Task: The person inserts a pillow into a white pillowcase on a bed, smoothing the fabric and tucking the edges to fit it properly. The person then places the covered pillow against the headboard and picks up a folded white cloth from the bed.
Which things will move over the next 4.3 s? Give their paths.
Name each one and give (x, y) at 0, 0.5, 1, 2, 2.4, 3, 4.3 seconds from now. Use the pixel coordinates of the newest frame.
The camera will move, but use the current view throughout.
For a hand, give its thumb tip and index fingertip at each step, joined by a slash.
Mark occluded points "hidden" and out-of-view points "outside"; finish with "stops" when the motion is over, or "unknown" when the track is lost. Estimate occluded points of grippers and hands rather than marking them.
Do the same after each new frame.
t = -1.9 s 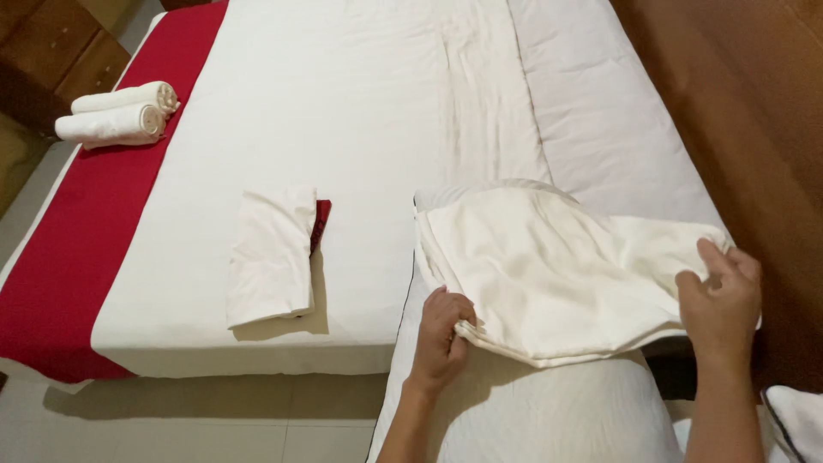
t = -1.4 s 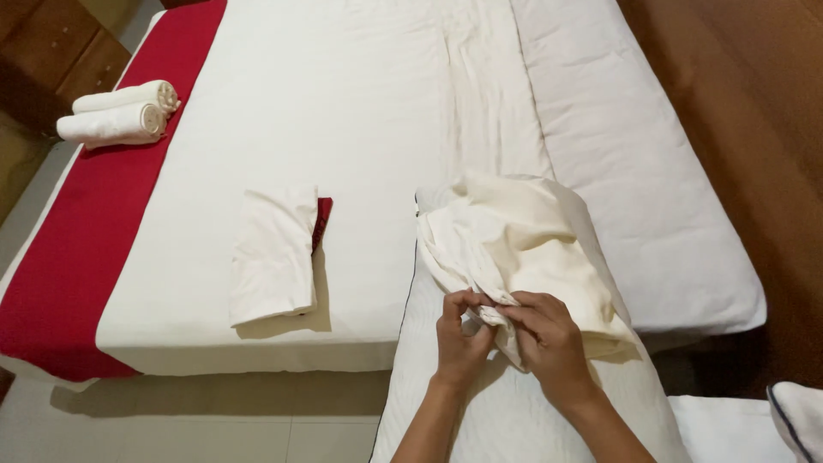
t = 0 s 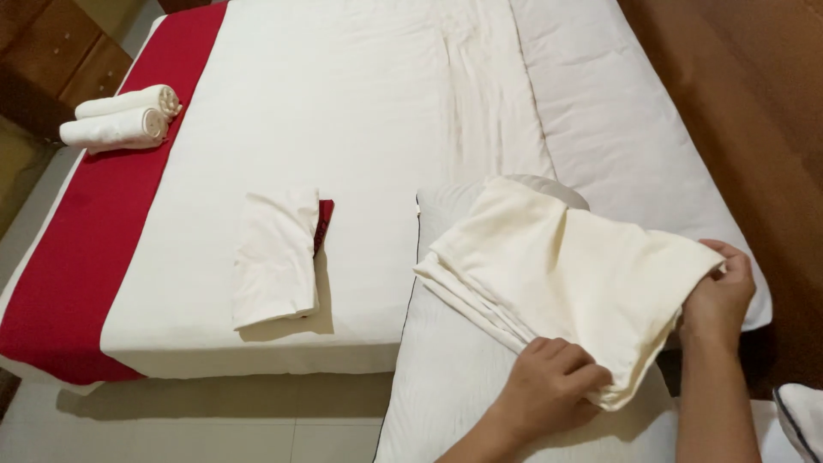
cream-white pillowcase: (572, 283) (546, 282) (549, 279) (547, 286) (521, 296) (511, 307) (511, 297)
left hand: (600, 387)/(597, 380) (487, 277)/(488, 269) (438, 242)/(442, 233) (431, 255)/(429, 252) (414, 331)/(409, 309) (412, 236)/(408, 254) (394, 237)/(401, 236)
right hand: (696, 261)/(698, 248) (574, 342)/(575, 341) (556, 353)/(568, 352) (567, 387)/(556, 343) (626, 364)/(607, 359) (594, 244)/(585, 225) (447, 360)/(456, 370)

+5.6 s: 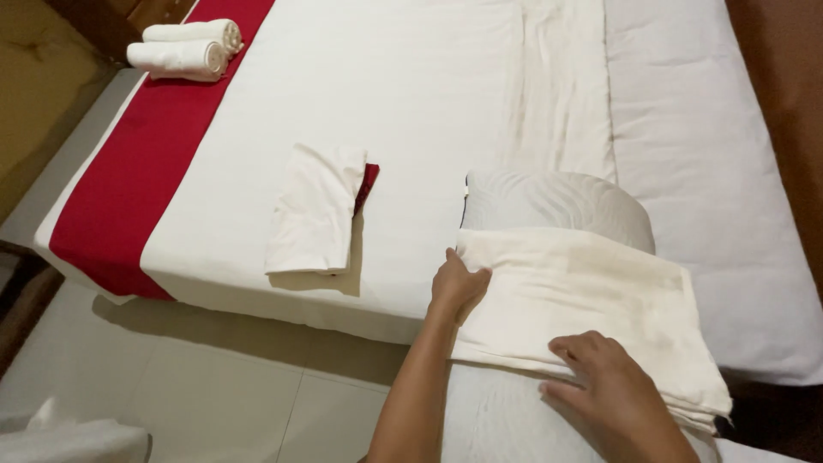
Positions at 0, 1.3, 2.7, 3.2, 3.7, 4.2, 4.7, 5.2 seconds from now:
cream-white pillowcase: (579, 311) (545, 270) (319, 137) (324, 190) (327, 220) stops
white pillow with dark piping: (514, 412) (514, 412) (514, 412) (514, 412) (514, 412) (526, 261) (553, 277) (572, 165)
left hand: (485, 275)/(452, 262) (454, 263)/(449, 262) (281, 159)/(264, 129) (321, 230)/(307, 219) (401, 234)/(394, 220) (505, 280)/(478, 255) (494, 278)/(481, 291) (486, 227)/(486, 234)
right hand: (550, 380)/(560, 353) (541, 255)/(558, 242) (358, 169)/(362, 131) (346, 252)/(350, 247) (403, 224)/(406, 218) (615, 278)/(639, 278) (637, 284)/(658, 321) (650, 205)/(656, 227)

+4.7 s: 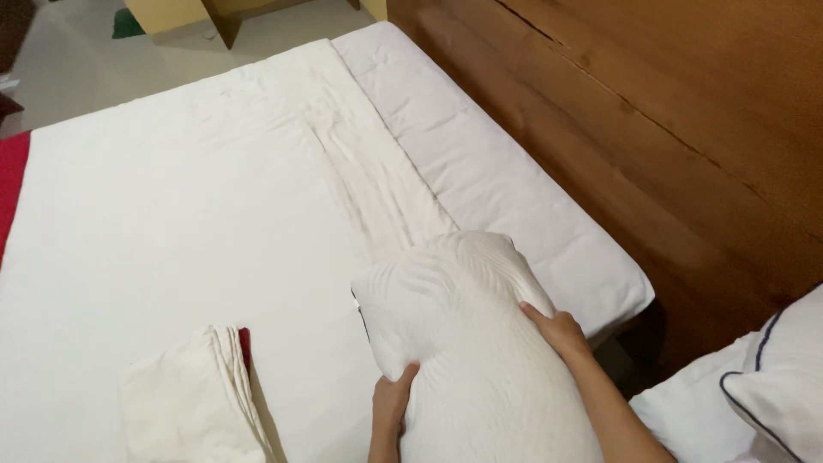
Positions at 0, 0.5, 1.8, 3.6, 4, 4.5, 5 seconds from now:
cream-white pillowcase: (190, 405) (190, 405) (190, 405) (190, 405) (190, 405) (190, 405) (215, 347)
white pillow with dark piping: (476, 360) (449, 297) outside outside hidden hidden hidden
folded white cloth with red trim: (244, 345) (244, 345) (244, 345) (244, 345) (244, 345) (244, 345) (262, 287)
left hand: (413, 366)/(405, 383) (381, 323)/(383, 327) outside outside (581, 324)/(585, 319) (324, 371)/(332, 360) (196, 403)/(189, 405)
right hand: (523, 307)/(549, 325) (500, 243)/(510, 255) outside unknown

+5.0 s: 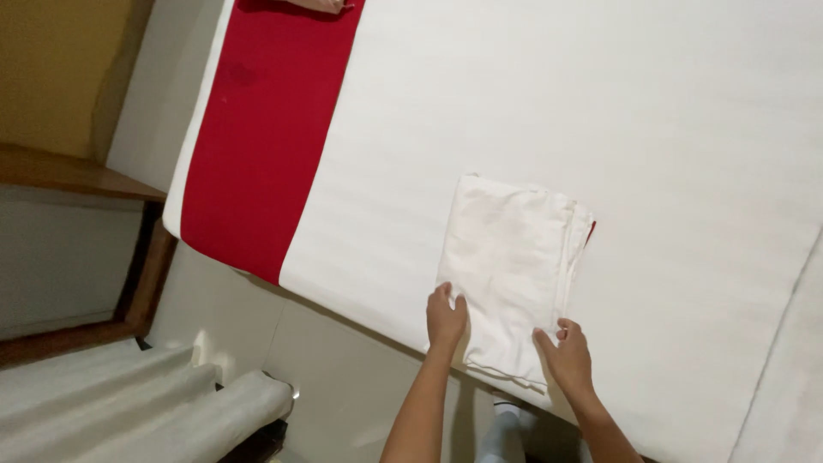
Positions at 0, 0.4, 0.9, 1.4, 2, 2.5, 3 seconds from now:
cream-white pillowcase: (511, 277) (514, 268) (557, 305) (585, 328) (597, 374) outside hidden
folded white cloth with red trim: (592, 231) (599, 222) (560, 211) (571, 232) (565, 261) outside hidden
left hand: (461, 299)/(450, 287) (467, 283)/(438, 284) (555, 383)/(548, 400) (511, 287)/(486, 261) (519, 336)/(516, 320) outside/(789, 454) unknown
right hand: (537, 332)/(560, 324) (520, 312)/(557, 314) (617, 315)/(636, 296) (621, 381)/(650, 408) (639, 427)/(643, 427) outside unknown

